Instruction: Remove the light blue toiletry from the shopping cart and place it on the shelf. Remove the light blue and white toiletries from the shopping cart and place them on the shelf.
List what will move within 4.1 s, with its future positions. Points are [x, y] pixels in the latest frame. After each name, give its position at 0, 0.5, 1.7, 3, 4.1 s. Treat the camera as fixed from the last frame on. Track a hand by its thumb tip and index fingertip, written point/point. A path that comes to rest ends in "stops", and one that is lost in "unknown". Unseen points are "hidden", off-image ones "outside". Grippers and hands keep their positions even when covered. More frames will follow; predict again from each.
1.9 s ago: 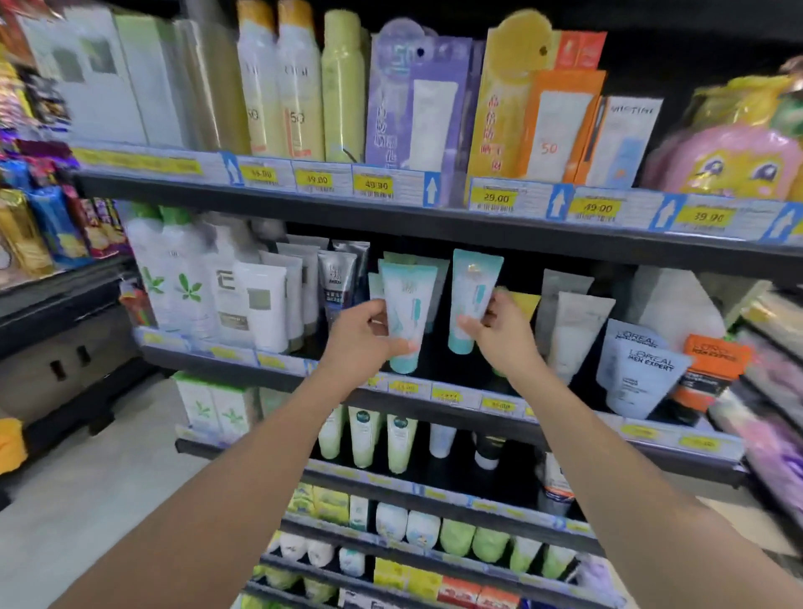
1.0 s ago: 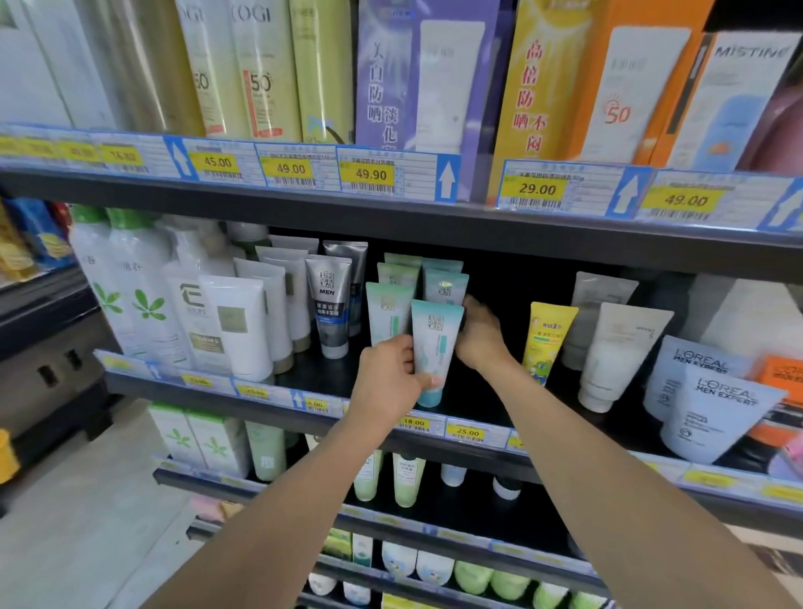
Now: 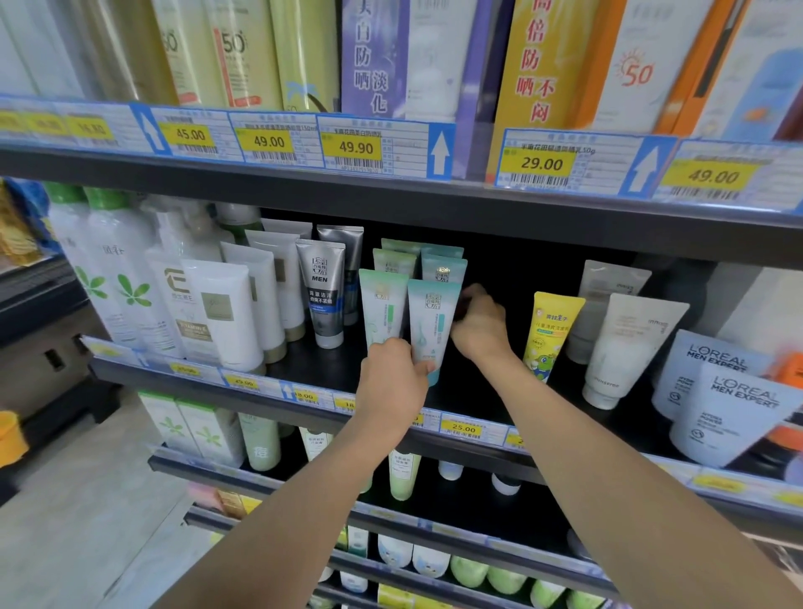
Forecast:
left hand: [427, 357]/[414, 358] [416, 369]/[399, 350] outside unknown
right hand: [443, 313]/[455, 300] [457, 332]/[468, 305] outside unknown

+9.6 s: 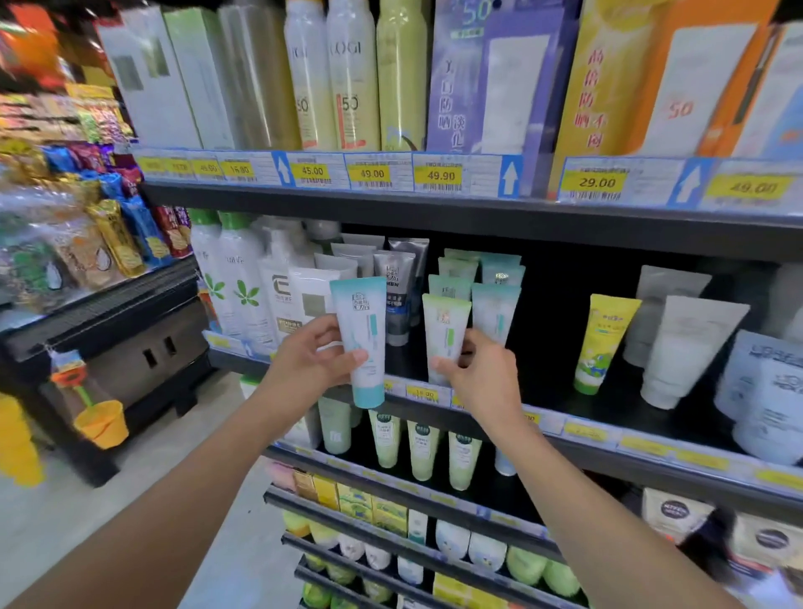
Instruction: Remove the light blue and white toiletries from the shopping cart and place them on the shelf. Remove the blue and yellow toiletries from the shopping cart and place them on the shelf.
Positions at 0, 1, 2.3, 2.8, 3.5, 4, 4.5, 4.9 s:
light blue tube with teal cap: [363, 339] [385, 367] [489, 345] [490, 347] [493, 344] [493, 344] hidden hidden
left hand: [363, 355]/[361, 327] [388, 383]/[390, 347] [396, 407]/[391, 380] [396, 408]/[390, 383] [392, 401]/[399, 368] [687, 584]/[673, 519] unknown
right hand: [432, 359]/[448, 344] [404, 370]/[424, 343] [492, 352]/[498, 337] [495, 359]/[506, 340] [634, 457]/[653, 419] outside unknown

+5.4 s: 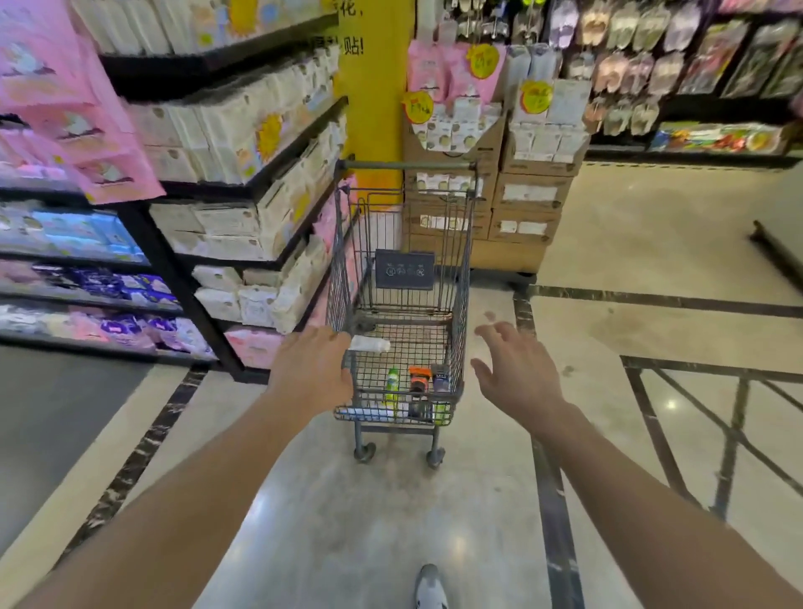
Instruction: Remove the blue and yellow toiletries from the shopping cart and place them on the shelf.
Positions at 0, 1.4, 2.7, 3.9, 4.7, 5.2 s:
blue Nivea tube: [366, 413] [366, 413] [376, 315] outside hidden hidden
yellow tube with green cap: [393, 388] [393, 388] [394, 306] outside hidden hidden
left hand: [345, 367]/[345, 347] [368, 401]/[370, 398] [376, 327]/[373, 308] outside unknown
right hand: [476, 359]/[478, 333] [398, 373]/[381, 369] [384, 320]/[394, 322] outside unknown

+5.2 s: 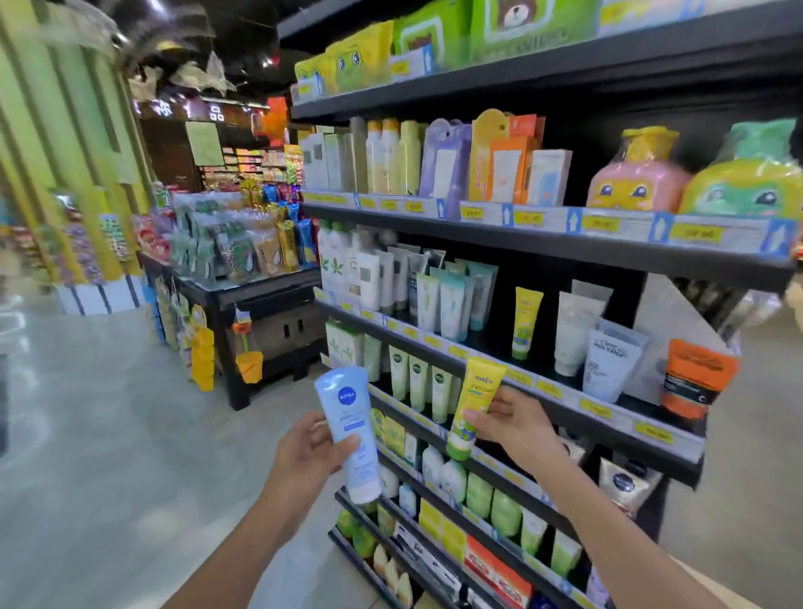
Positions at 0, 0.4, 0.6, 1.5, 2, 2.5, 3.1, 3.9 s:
blue Nivea tube: [351, 432] [341, 363] [350, 342] [371, 333] [383, 351] [436, 387] [485, 421] [468, 407]
yellow tube with green cap: [474, 407] [452, 351] [470, 337] [517, 331] stops
left hand: [354, 443]/[345, 421] [344, 370]/[341, 353] [352, 347]/[353, 331] [374, 340]/[374, 326] [384, 358]/[384, 345] [438, 395]/[436, 377] [436, 456]/[452, 434] [436, 464]/[450, 432]
right hand: [463, 416]/[467, 404] [442, 357]/[444, 347] [459, 343]/[462, 333] [507, 338]/[520, 330] [506, 343]/[532, 330] [445, 380]/[455, 371] [492, 425]/[496, 418] [470, 405]/[480, 408]

